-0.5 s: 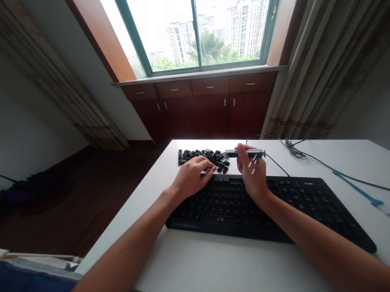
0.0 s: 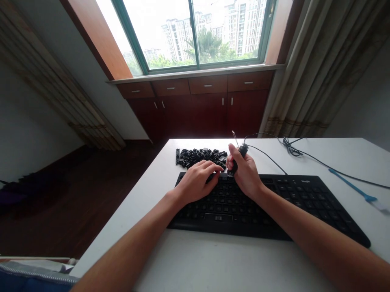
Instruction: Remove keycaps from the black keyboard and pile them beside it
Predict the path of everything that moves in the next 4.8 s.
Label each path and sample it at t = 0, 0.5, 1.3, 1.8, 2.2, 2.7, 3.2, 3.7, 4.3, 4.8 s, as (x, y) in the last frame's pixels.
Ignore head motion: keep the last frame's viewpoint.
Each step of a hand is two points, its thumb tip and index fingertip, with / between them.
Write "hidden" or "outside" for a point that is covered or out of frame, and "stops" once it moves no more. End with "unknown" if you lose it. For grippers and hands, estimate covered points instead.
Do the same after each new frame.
black keyboard: (262, 208) (262, 208) (262, 208) (262, 208) (262, 208) (262, 208) (262, 208) (262, 208) (265, 211) (272, 210)
dark keycap puller with wire loop: (238, 159) (234, 163) (243, 163) (243, 162) (235, 164) (227, 160) (231, 164) (236, 160) (233, 165) (231, 158)
left hand: (219, 174)/(226, 172) (218, 173)/(224, 171) (231, 184)/(235, 161) (223, 171)/(225, 170) (213, 162)/(216, 159) (211, 169)/(220, 164) (223, 186)/(226, 174) (224, 180)/(225, 173) (195, 162)/(182, 173) (199, 163)/(190, 170)
right hand: (232, 145)/(232, 160) (224, 155)/(231, 169) (236, 150)/(239, 167) (236, 150)/(237, 165) (227, 153)/(226, 150) (221, 147)/(225, 160) (229, 149)/(233, 163) (238, 142)/(240, 157) (226, 184)/(233, 178) (222, 170)/(228, 170)

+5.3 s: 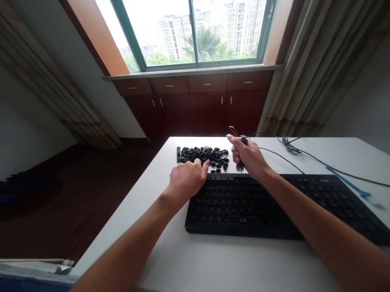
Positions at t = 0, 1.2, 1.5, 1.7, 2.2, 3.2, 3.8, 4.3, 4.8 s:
dark keycap puller with wire loop: (242, 152) (248, 164) (250, 162) (252, 162) (244, 162) (238, 157) (234, 146) (247, 143) (244, 150)
left hand: (210, 163)/(199, 171) (240, 186)/(237, 156) (238, 186)/(238, 166) (229, 192)/(225, 181) (217, 168)/(216, 166) (215, 160)/(217, 160) (219, 158)/(221, 159) (226, 165)/(226, 159) (226, 162)/(225, 164)
right hand: (230, 133)/(240, 151) (247, 144)/(243, 167) (247, 142)/(246, 163) (250, 142)/(250, 161) (236, 148)/(242, 161) (248, 143)/(234, 144) (227, 156)/(229, 140) (231, 150)/(228, 146) (234, 146)/(230, 148)

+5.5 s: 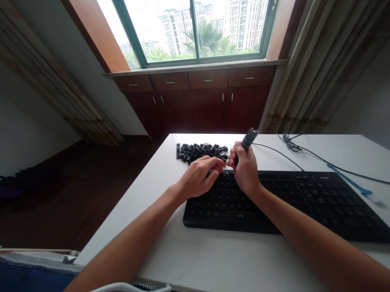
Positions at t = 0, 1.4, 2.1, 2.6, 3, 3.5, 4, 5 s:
dark keycap puller with wire loop: (244, 145) (245, 146) (240, 145) (234, 147) (241, 145) (234, 144) (233, 144) (236, 146)
left hand: (218, 169)/(226, 170) (215, 168)/(224, 170) (213, 167)/(222, 173) (215, 168)/(222, 173) (227, 180)/(218, 177) (227, 178)/(218, 181) (225, 178)/(217, 181) (229, 184)/(232, 162)
right hand: (234, 143)/(236, 149) (237, 140)/(239, 153) (234, 141)/(233, 153) (225, 148)/(226, 154) (232, 143)/(234, 151) (225, 144)/(229, 150) (226, 150)/(229, 154) (220, 149)/(230, 166)

